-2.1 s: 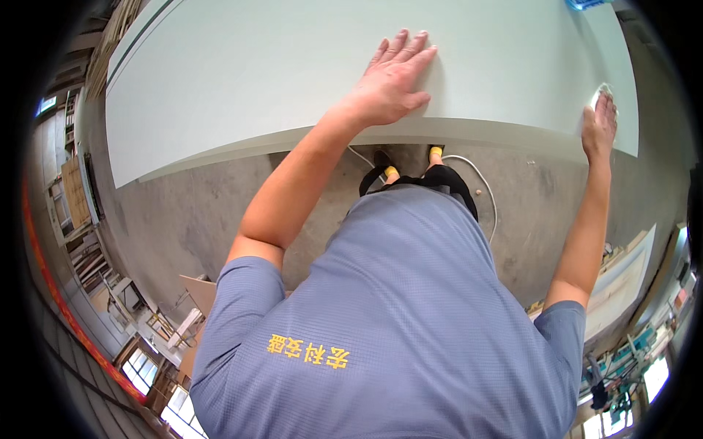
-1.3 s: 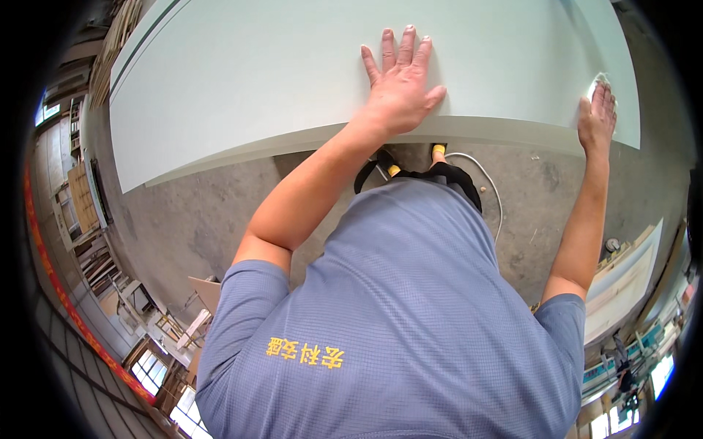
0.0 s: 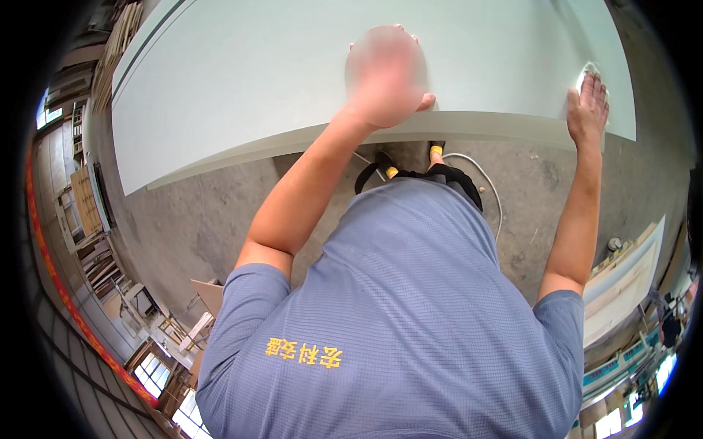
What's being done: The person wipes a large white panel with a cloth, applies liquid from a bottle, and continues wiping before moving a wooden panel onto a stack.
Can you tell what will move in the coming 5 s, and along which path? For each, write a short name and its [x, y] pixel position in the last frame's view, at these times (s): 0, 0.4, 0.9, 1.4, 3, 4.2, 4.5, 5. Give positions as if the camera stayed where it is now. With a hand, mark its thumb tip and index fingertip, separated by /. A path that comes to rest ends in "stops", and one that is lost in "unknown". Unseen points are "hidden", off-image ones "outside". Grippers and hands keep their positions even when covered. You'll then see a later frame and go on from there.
white cloth: [589, 78] [554, 60] [304, 84] [614, 75] outside [631, 175] [639, 130] [550, 50]
left hand: [426, 95]/[409, 37] [447, 145]/[450, 91] [302, 94]/[245, 49] [562, 52]/[555, 16] [163, 176]/[150, 162] [515, 126]/[521, 71] [411, 82]/[389, 39] [270, 128]/[241, 97]
right hand: [574, 86]/[592, 69] [525, 72]/[555, 50] [298, 126]/[282, 90] [599, 79]/[617, 72] outside [626, 169]/[633, 159] [629, 131]/[639, 120] [529, 50]/[554, 36]

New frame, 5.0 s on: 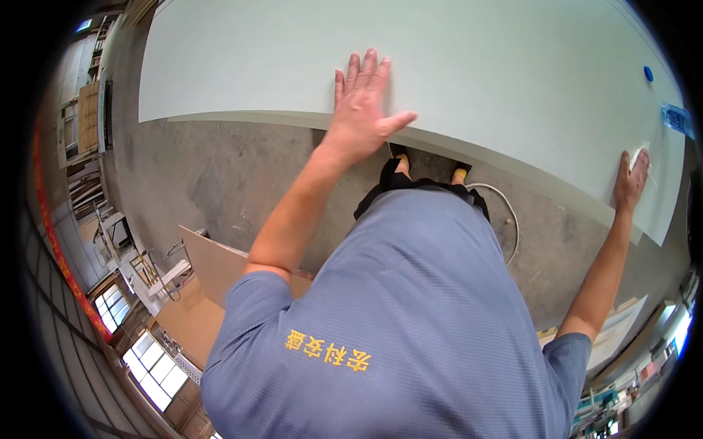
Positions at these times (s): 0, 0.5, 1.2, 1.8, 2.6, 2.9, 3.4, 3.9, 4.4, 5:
white cloth: [639, 159] [639, 157] [637, 154] [584, 120] [459, 77] [632, 172] [655, 259] [633, 117] [616, 58] outside
left hand: [409, 113]/[384, 58] [449, 116]/[418, 48] [470, 125]/[467, 58] [467, 126]/[466, 58] [444, 2]/outside [560, 119]/[581, 81] [630, 196]/[644, 171] [602, 61]/[609, 36] outside [178, 163]/[178, 172]

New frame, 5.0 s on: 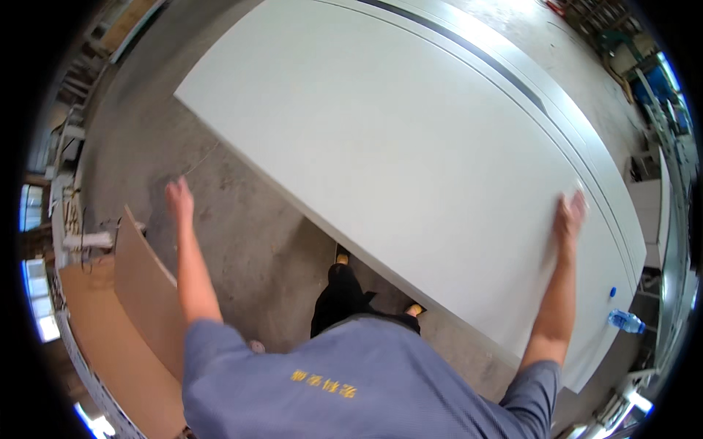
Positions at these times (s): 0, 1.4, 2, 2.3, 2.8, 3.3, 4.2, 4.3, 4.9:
white cloth: [579, 194] [508, 287] [253, 123] [460, 275] [514, 301] [510, 288] stops
left hand: [183, 177]/[175, 182] [275, 135]/[265, 105] [235, 86]/[241, 59] [333, 180]/[356, 142] [398, 227]/[428, 195] [392, 224]/[425, 189] [333, 196]/[375, 160] [323, 190]/[359, 148] [324, 206]/[343, 154]
right hand: [563, 196]/[578, 188] [475, 308]/[511, 287] [233, 144]/[237, 116] [436, 294]/[461, 267] [500, 312]/[526, 299] [496, 296]/[519, 282] [495, 297]/[516, 280] [495, 297]/[516, 280] [497, 288]/[517, 278]

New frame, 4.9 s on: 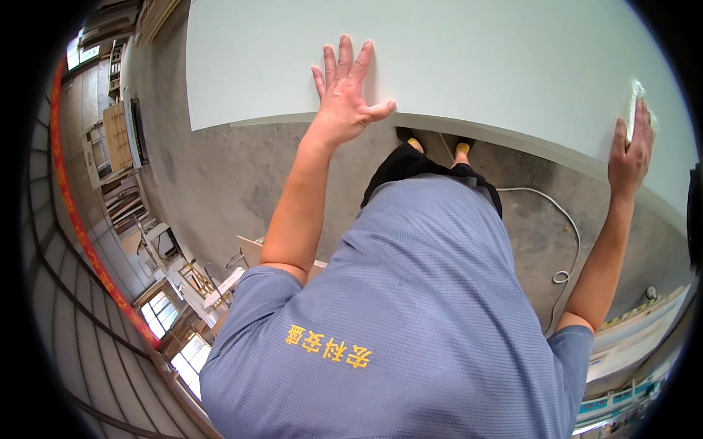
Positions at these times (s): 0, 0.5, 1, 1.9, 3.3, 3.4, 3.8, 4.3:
white cloth: [639, 108] [640, 107] [594, 99] [332, 57] [573, 44] [574, 45] hidden hidden
left hand: [392, 106]/[369, 44] [449, 107]/[424, 55] [225, 106]/[210, 106] [249, 91]/[235, 71] [374, 76]/[361, 23] [376, 77]/[363, 22] [372, 86]/[362, 24] [372, 93]/[360, 24]
right hand: [625, 117]/[639, 99] [630, 120]/[641, 98] [571, 143]/[586, 91] [306, 104]/[311, 53] [525, 43]/[572, 24] [527, 44]/[575, 25] unknown

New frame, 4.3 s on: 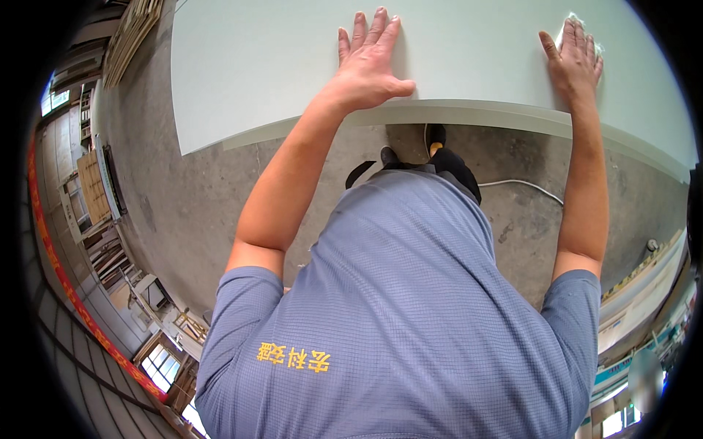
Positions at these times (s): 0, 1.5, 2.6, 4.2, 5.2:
white cloth: hidden [627, 87] [510, 2] [238, 105] [551, 79]
left hand: [410, 88]/[392, 17] [368, 59]/[371, 13] [174, 174]/[175, 184] [194, 156]/[187, 153] [314, 61]/[286, 39]

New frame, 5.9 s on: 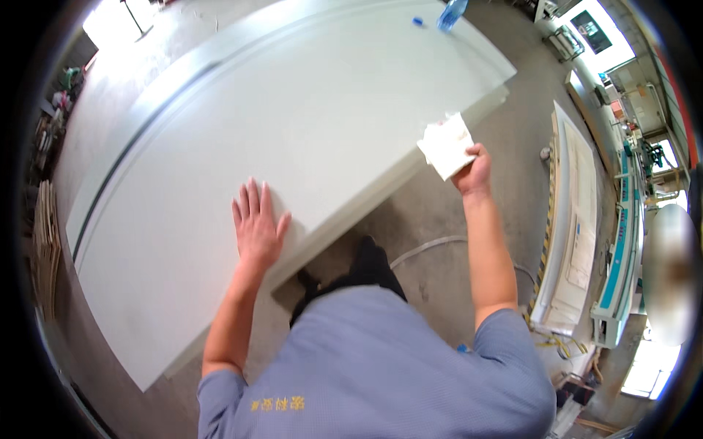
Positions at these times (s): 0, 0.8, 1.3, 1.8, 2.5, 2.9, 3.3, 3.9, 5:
white cloth: [446, 145] outside outside [311, 23] [317, 20] [323, 37] [282, 112] [151, 219] [105, 184]
blue plastic bottle: [451, 13] [446, 18] outside [317, 64] [315, 65] [303, 65] stops
left hand: [283, 215]/[261, 185] [264, 236]/[238, 216] [265, 229]/[242, 206] [278, 204]/[255, 183] [205, 242]/[180, 227] [205, 244]/[179, 230] [212, 251]/[185, 235] [129, 344]/[117, 344] [89, 301]/[85, 302]
right hand: [470, 148]/[450, 125] outside outside [303, 21]/[309, 16] [310, 25]/[317, 14] [319, 48]/[318, 31] [293, 143]/[284, 113] [170, 254]/[154, 221] [109, 208]/[110, 176]

